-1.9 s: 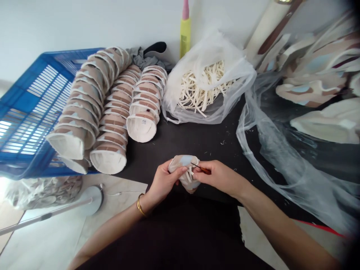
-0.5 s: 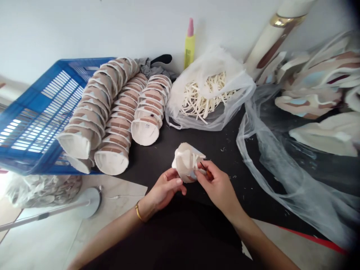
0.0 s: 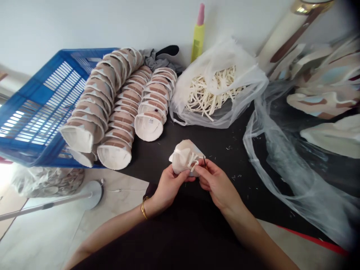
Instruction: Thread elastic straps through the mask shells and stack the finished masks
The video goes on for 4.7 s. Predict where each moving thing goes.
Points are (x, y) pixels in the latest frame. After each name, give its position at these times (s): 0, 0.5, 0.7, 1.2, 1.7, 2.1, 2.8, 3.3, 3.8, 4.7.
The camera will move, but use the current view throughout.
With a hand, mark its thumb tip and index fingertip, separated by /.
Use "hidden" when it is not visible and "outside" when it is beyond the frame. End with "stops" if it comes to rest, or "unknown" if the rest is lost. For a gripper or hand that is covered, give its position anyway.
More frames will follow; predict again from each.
beige and white fabric shell: (187, 158) (186, 157) (186, 157) (186, 157) (184, 157) (184, 155) (187, 158) (184, 151) (190, 159) (196, 159)
awl with reddish-brown handle: (205, 163) (204, 164) (205, 168) (206, 170) (200, 168) (197, 175) (204, 170) (209, 166) (204, 170) (200, 163)
cream elastic strap: (193, 161) (192, 161) (193, 163) (193, 162) (192, 163) (190, 160) (187, 156) (185, 153) (194, 162) (196, 156)
left hand: (193, 170)/(191, 163) (193, 169)/(189, 163) (193, 169)/(189, 164) (192, 170)/(190, 165) (191, 169)/(189, 164) (190, 167)/(187, 163) (185, 168)/(187, 169) (183, 160)/(183, 157) (192, 168)/(194, 166) (182, 161)/(191, 150)
right hand: (194, 164)/(198, 167) (193, 165)/(195, 167) (193, 166)/(192, 168) (193, 167)/(193, 168) (196, 169)/(195, 166) (197, 177)/(191, 173) (192, 170)/(192, 175) (201, 169)/(197, 169) (198, 168)/(195, 170) (204, 172)/(194, 172)

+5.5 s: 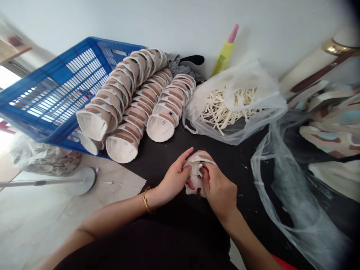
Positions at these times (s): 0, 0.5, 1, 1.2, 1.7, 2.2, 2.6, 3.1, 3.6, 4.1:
beige and white fabric shell: (199, 173) (196, 171) (194, 173) (194, 172) (197, 165) (206, 167) (203, 166) (203, 166) (201, 169) (201, 164)
awl with reddish-brown handle: hidden hidden hidden hidden (222, 180) (230, 167) (224, 167) (211, 178) hidden hidden
left hand: (195, 166)/(192, 148) (198, 167)/(193, 159) (197, 166)/(191, 166) (196, 162)/(190, 165) (193, 159)/(194, 160) (200, 177)/(204, 171) (204, 171)/(201, 166) (208, 173)/(202, 164) (208, 170)/(203, 167) (203, 162)/(202, 160)
right hand: (206, 170)/(201, 165) (204, 169)/(197, 161) (203, 166)/(196, 161) (202, 165)/(196, 159) (209, 172)/(208, 164) (223, 167)/(225, 159) (215, 163)/(216, 158) (212, 178)/(208, 174) (214, 174)/(209, 165) (213, 170)/(206, 160)

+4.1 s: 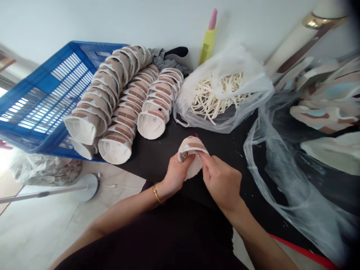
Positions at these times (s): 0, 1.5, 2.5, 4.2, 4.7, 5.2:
beige and white fabric shell: (193, 155) (185, 165) (151, 126) (150, 130) stops
beige and white fabric shell: (333, 151) (333, 151) hidden outside (236, 165) (200, 169)
awl with reddish-brown handle: hidden hidden hidden hidden (246, 165) (210, 166)
left hand: (195, 153)/(194, 151) (178, 163)/(171, 160) (146, 133)/(151, 129) unknown
right hand: (205, 159)/(197, 151) (195, 173)/(193, 167) (166, 133)/(155, 127) outside (250, 167)/(244, 152) (209, 170)/(206, 145)

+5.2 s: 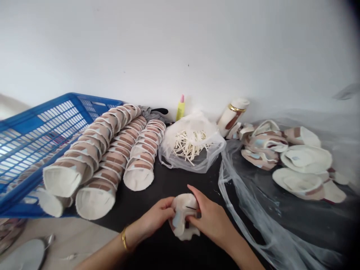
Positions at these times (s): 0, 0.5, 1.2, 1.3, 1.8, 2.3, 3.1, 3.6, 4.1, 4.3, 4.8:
beige and white fabric shell: (185, 215) (175, 210) (173, 202) (175, 203) (176, 205) (175, 204) (174, 201) (175, 202) (183, 200) (183, 200) (187, 212)
awl with reddish-brown handle: (194, 209) (202, 171) (196, 207) (191, 210) (189, 212) (189, 212) (181, 213) (179, 212) (186, 206) (190, 204) (199, 197)
cream elastic strap: hidden hidden (191, 193) (195, 198) (195, 200) (196, 199) (188, 197) (189, 197) (198, 194) (200, 200) (204, 240)
left hand: (175, 215)/(179, 211) (175, 203)/(170, 211) (171, 203)/(168, 205) (172, 206)/(171, 207) (174, 210)/(172, 211) (174, 210)/(172, 210) (173, 206)/(170, 208) (172, 208)/(169, 214) (177, 209)/(179, 208) (177, 213)/(180, 213) (176, 221)/(182, 217)
right hand: (193, 213)/(188, 186) (196, 171)/(192, 168) (185, 207)/(181, 209) (182, 210)/(179, 213) (184, 212)/(181, 215) (183, 211)/(180, 214) (184, 215)/(179, 217) (182, 213)/(175, 214) (179, 210)/(178, 221) (177, 208)/(179, 220) (198, 198)/(189, 192)

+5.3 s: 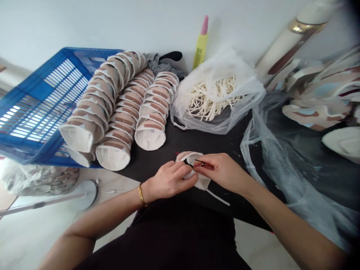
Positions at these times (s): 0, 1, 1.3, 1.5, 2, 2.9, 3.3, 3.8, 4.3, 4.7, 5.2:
beige and white fabric shell: (194, 168) (192, 159) (192, 162) (193, 164) (193, 167) (194, 165) (196, 165) (196, 165) (199, 168) (203, 176) (205, 180)
awl with reddish-brown handle: (205, 165) (218, 176) (204, 170) (205, 171) (209, 168) (207, 176) (211, 172) (211, 173) (211, 174) (214, 185) (221, 186)
cream elastic strap: (215, 196) (199, 178) (205, 187) (200, 178) (211, 196) (213, 175) (212, 169) (214, 167) (210, 167) (211, 171) (214, 174)
left hand: (190, 177)/(195, 177) (189, 159)/(187, 161) (194, 165)/(189, 166) (194, 165)/(189, 173) (194, 170)/(190, 173) (196, 167)/(193, 172) (199, 170)/(198, 172) (195, 167)/(194, 171) (200, 172)/(198, 175) (199, 171)/(201, 164) (209, 176)/(205, 173)
right hand: (195, 168)/(194, 172) (207, 167)/(200, 164) (196, 167)/(194, 174) (197, 168)/(196, 175) (203, 168)/(203, 175) (200, 170)/(196, 172) (203, 170)/(200, 171) (206, 169)/(200, 169) (201, 171)/(200, 175) (204, 180)/(199, 171) (211, 179)/(206, 182)

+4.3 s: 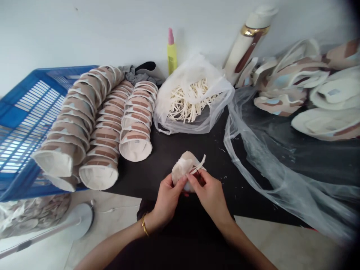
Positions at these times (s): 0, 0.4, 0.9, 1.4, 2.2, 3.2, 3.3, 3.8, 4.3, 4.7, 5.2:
beige and white fabric shell: (187, 171) (191, 179) (193, 183) (192, 177) (187, 177) (187, 173) (186, 175) (188, 175) (188, 174) (186, 173) (187, 168)
awl with reddish-brown handle: (199, 175) (203, 186) (210, 186) (206, 189) (200, 195) (195, 180) (195, 181) (197, 181) (200, 185) (192, 180) (192, 182)
cream elastic strap: (197, 168) (199, 172) (202, 174) (204, 189) (190, 187) (194, 188) (194, 188) (195, 194) (191, 184) (192, 190) (192, 184)
left hand: (188, 176)/(188, 178) (185, 176)/(187, 167) (196, 178)/(193, 175) (191, 176)/(189, 168) (189, 178)/(185, 173) (187, 178)/(185, 178) (188, 176)/(186, 174) (191, 178)/(187, 175) (190, 180)/(188, 176) (187, 177)/(184, 173) (185, 180)/(186, 185)
right hand: (189, 174)/(189, 178) (193, 183)/(188, 174) (199, 181)/(196, 184) (209, 183)/(206, 191) (197, 193)/(195, 195) (197, 182)/(196, 187) (197, 182)/(197, 189) (199, 183)/(198, 188) (193, 182)/(193, 189) (197, 184)/(190, 190) (197, 183)/(192, 189)

